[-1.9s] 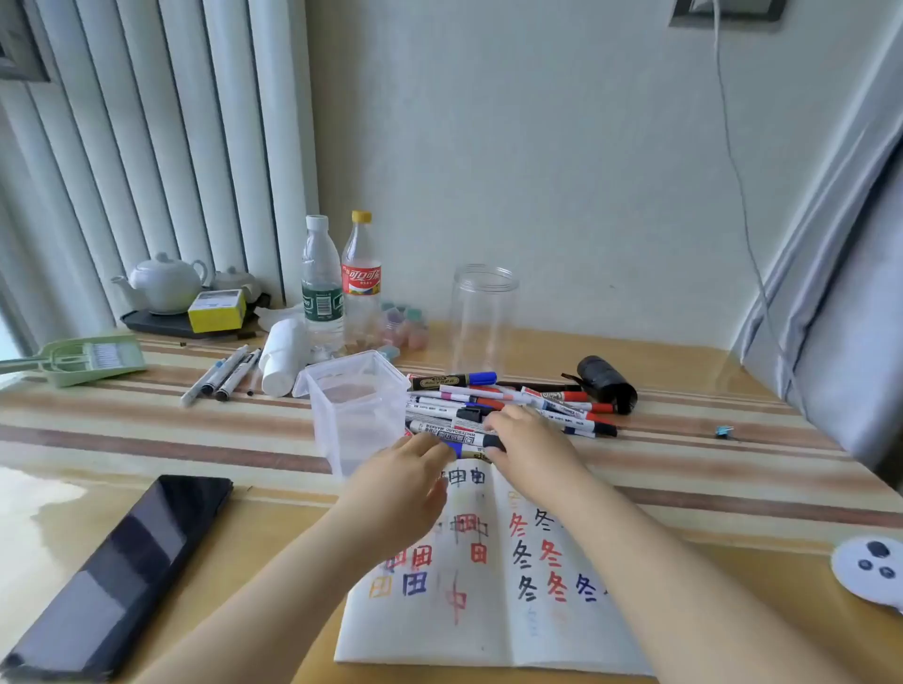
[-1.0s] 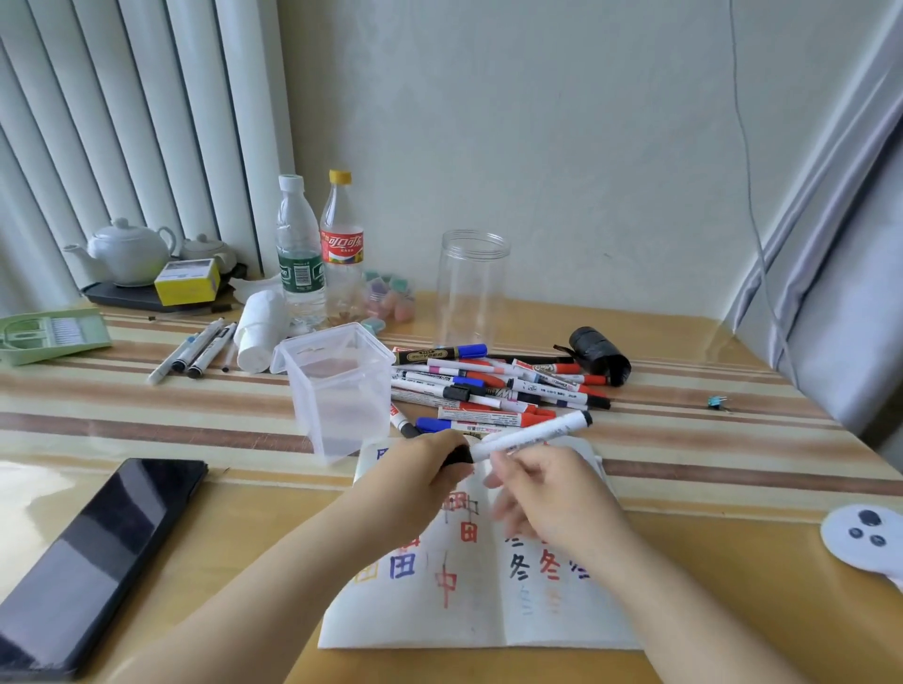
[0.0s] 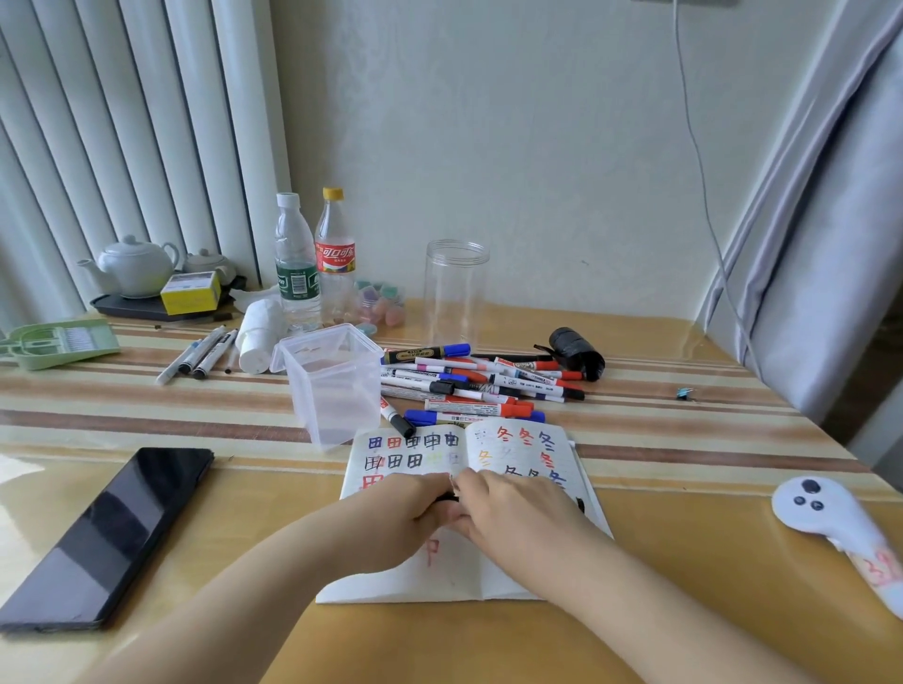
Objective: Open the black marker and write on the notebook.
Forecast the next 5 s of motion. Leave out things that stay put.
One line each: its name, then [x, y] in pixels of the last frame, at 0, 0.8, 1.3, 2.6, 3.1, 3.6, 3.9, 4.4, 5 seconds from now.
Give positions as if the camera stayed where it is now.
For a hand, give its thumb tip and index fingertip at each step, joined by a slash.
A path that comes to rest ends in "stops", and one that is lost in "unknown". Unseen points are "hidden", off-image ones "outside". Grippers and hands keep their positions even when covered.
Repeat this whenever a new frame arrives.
white marker with black print: [508, 499] [530, 494] [515, 466] [489, 472] [481, 488] [468, 507] [457, 496] [467, 503] [492, 582]
black marker cap: [447, 495] [353, 459] [321, 480] stops
left hand: [461, 494]/[455, 510] [359, 451]/[353, 449] [489, 522]/[482, 490] [415, 484]/[419, 447] unknown
right hand: [457, 544]/[474, 507] [494, 450]/[476, 440] [537, 465]/[522, 447] [467, 478]/[458, 444] [452, 484]/[441, 460] [462, 505]/[431, 466] [448, 495]/[423, 465] [433, 510]/[432, 476] [482, 577]/[453, 544]

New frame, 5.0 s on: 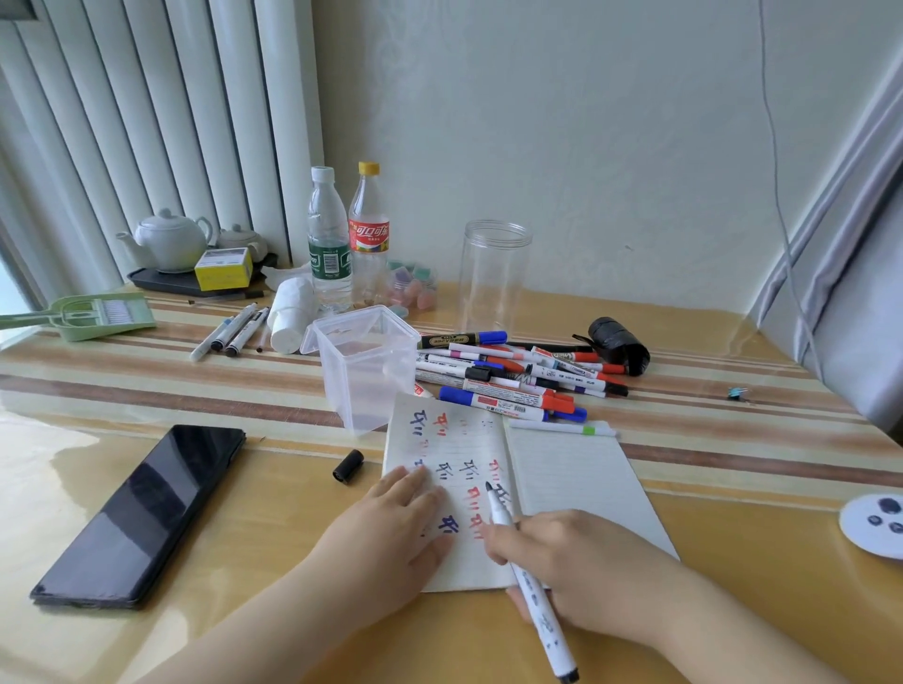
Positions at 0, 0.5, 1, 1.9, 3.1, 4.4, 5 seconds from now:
white marker with black print: [533, 590] [576, 505] [495, 407] [491, 418] [494, 398] [491, 436] [466, 445]
black marker cap: [348, 465] [348, 465] [348, 465] [348, 465] hidden [405, 469] [388, 473]
lined notebook: [516, 501] [547, 518] stops
left hand: [449, 547]/[434, 544] [470, 501]/[471, 461] [444, 476]/[439, 488] [435, 473]/[425, 486] [370, 439]/[347, 431] [421, 467]/[426, 484] [403, 471]/[413, 474]
right hand: [520, 581]/[491, 545] [509, 493]/[526, 494] [446, 399]/[459, 409] [448, 408]/[468, 422] [451, 387]/[464, 405] [433, 435]/[468, 456] [406, 443]/[428, 457]

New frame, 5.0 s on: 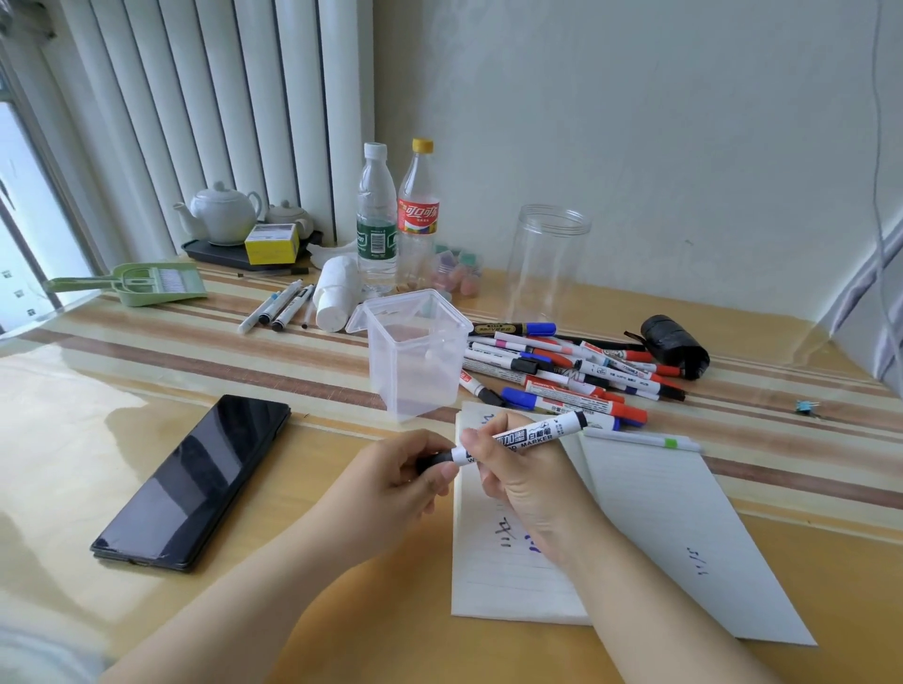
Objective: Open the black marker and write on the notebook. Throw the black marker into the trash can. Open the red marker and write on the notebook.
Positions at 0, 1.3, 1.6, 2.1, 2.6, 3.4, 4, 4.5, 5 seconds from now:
white marker with black print: [515, 440] outside hidden hidden hidden hidden hidden hidden hidden
black marker cap: [435, 461] outside hidden hidden hidden hidden hidden hidden hidden
lined notebook: [600, 519] [600, 519] [600, 519] [600, 519] [607, 507] [580, 512] stops
red marker: [590, 402] [590, 402] [590, 402] [590, 402] [590, 402] [590, 402] [574, 394] [616, 360] [590, 458]
transparent storage box: [416, 353] [416, 353] [416, 353] [416, 353] [416, 353] [450, 352] [447, 362] [435, 362] [435, 362]
left hand: [451, 461]/[462, 466] outside outside [324, 422]/[333, 384] [435, 392]/[438, 349] [441, 375]/[431, 368] [435, 399]/[431, 369] [540, 391]/[538, 356] [565, 449]/[548, 455]
right hand: [457, 433]/[480, 450] outside outside [443, 431]/[422, 423] [518, 491]/[513, 438] [479, 471]/[487, 420] [607, 395]/[595, 380] [590, 376]/[588, 380] [575, 473]/[587, 449]

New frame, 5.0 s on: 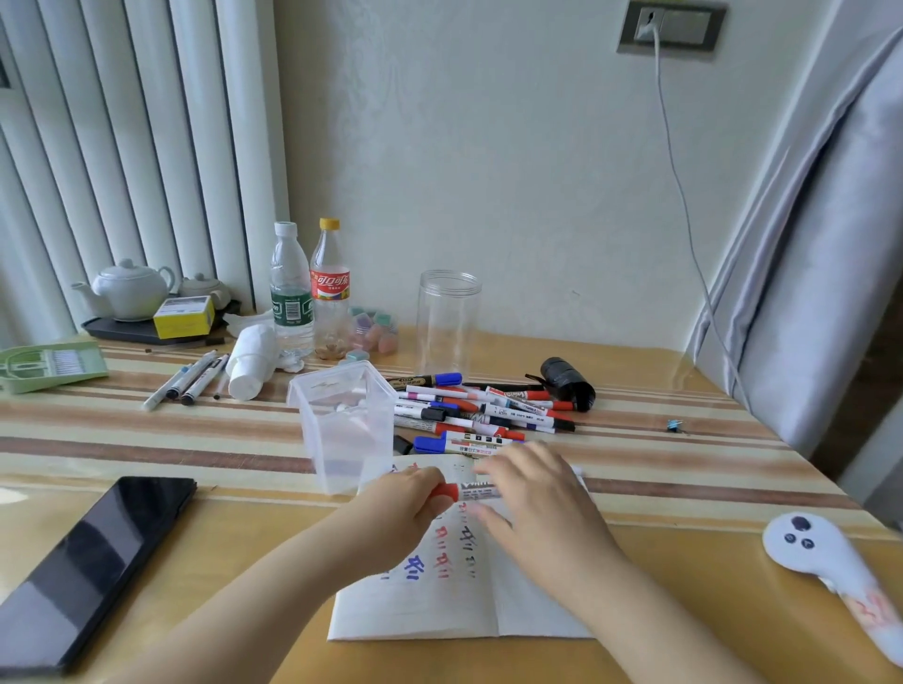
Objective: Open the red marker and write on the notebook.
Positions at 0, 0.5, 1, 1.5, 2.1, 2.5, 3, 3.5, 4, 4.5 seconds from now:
red marker: [476, 491] [451, 521] [499, 412] [432, 439] [433, 447] [433, 449] [435, 447] [447, 444] [476, 423] [464, 455]
left hand: [457, 486]/[446, 494] [429, 513]/[421, 531] [402, 497]/[409, 479] [389, 516]/[390, 506] [382, 505]/[376, 509] [383, 508]/[375, 505] [382, 506]/[375, 507] [386, 515]/[377, 510] [384, 471]/[391, 468] [427, 487]/[432, 483]
right hand: [464, 507]/[475, 483] [424, 522]/[412, 457] [474, 420]/[454, 400] [409, 432]/[403, 457] [403, 449]/[419, 462] [403, 451]/[420, 463] [407, 446]/[421, 462] [421, 445]/[433, 459] [436, 416]/[454, 438] [430, 446]/[457, 467]

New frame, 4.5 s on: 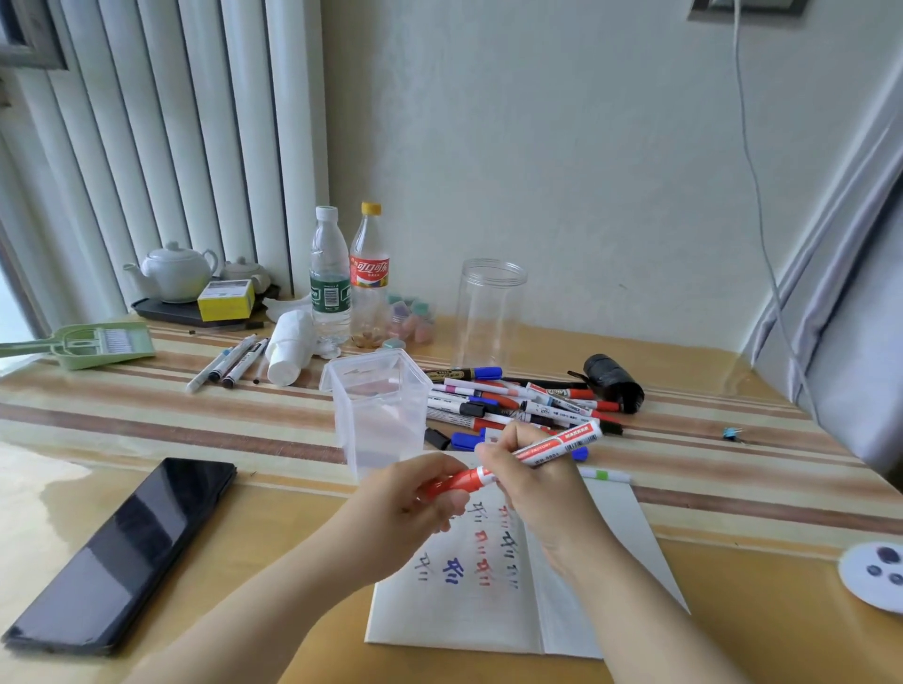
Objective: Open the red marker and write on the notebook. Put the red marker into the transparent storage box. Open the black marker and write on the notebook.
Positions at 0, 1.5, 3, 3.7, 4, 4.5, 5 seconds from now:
red marker: [515, 460] [425, 318] [348, 386] stops
black marker with red-and-white label: [429, 434] [429, 434] [537, 452] [484, 526] [543, 496] [524, 424] [505, 448]
left hand: [472, 491]/[478, 487] [396, 448]/[378, 446] [485, 469]/[489, 454] [471, 512]/[466, 516] [437, 483]/[426, 485] [464, 490]/[467, 477] [463, 519]/[465, 518]
right hand: [476, 446]/[505, 472] [413, 322]/[425, 313] [482, 473]/[470, 488] [473, 532]/[444, 484] [523, 469]/[515, 436] [475, 413]/[472, 408] [468, 441]/[481, 450]

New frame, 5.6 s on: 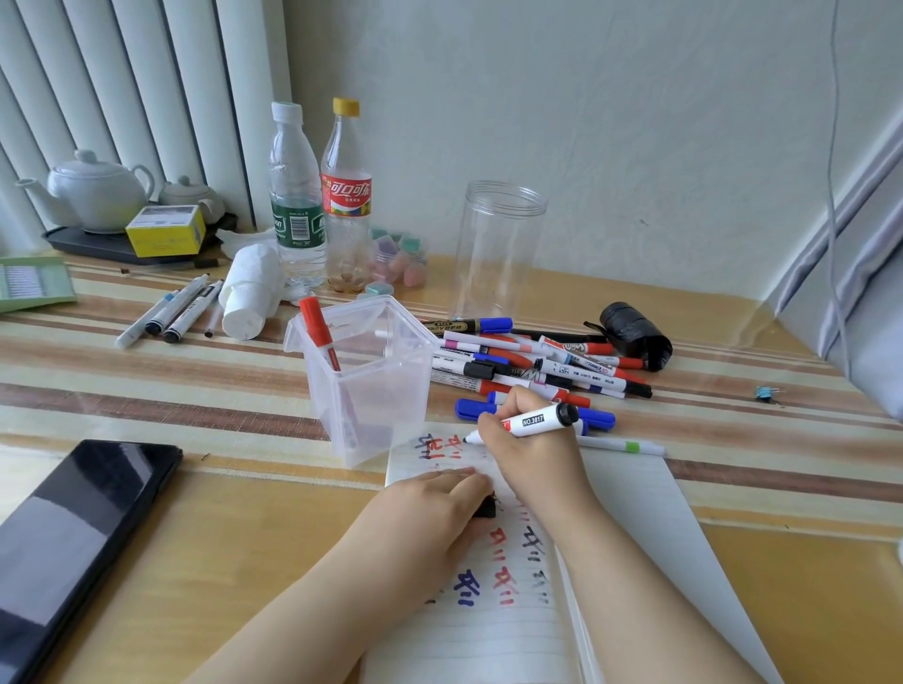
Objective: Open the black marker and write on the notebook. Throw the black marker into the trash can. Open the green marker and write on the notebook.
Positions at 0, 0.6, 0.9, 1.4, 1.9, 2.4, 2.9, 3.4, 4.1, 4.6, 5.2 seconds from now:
black marker with red-and-white label: [523, 423] [539, 422] [568, 382] [600, 395] [534, 425] [290, 405] hidden hidden hidden hidden hidden
slim white marker with green band: [614, 444] [614, 444] [614, 444] [614, 444] [614, 444] [614, 444] hidden hidden hidden [588, 441] [614, 410]
left hand: [479, 522]/[481, 509] [483, 509]/[493, 491] [465, 449]/[466, 449] [501, 466]/[512, 443] [459, 487]/[476, 515] [158, 511]/[162, 547] unknown
right hand: [484, 417]/[506, 435] [499, 415]/[523, 433] [515, 368]/[554, 403] [548, 401]/[592, 431] [472, 424]/[541, 475] [165, 413]/[206, 478] unknown

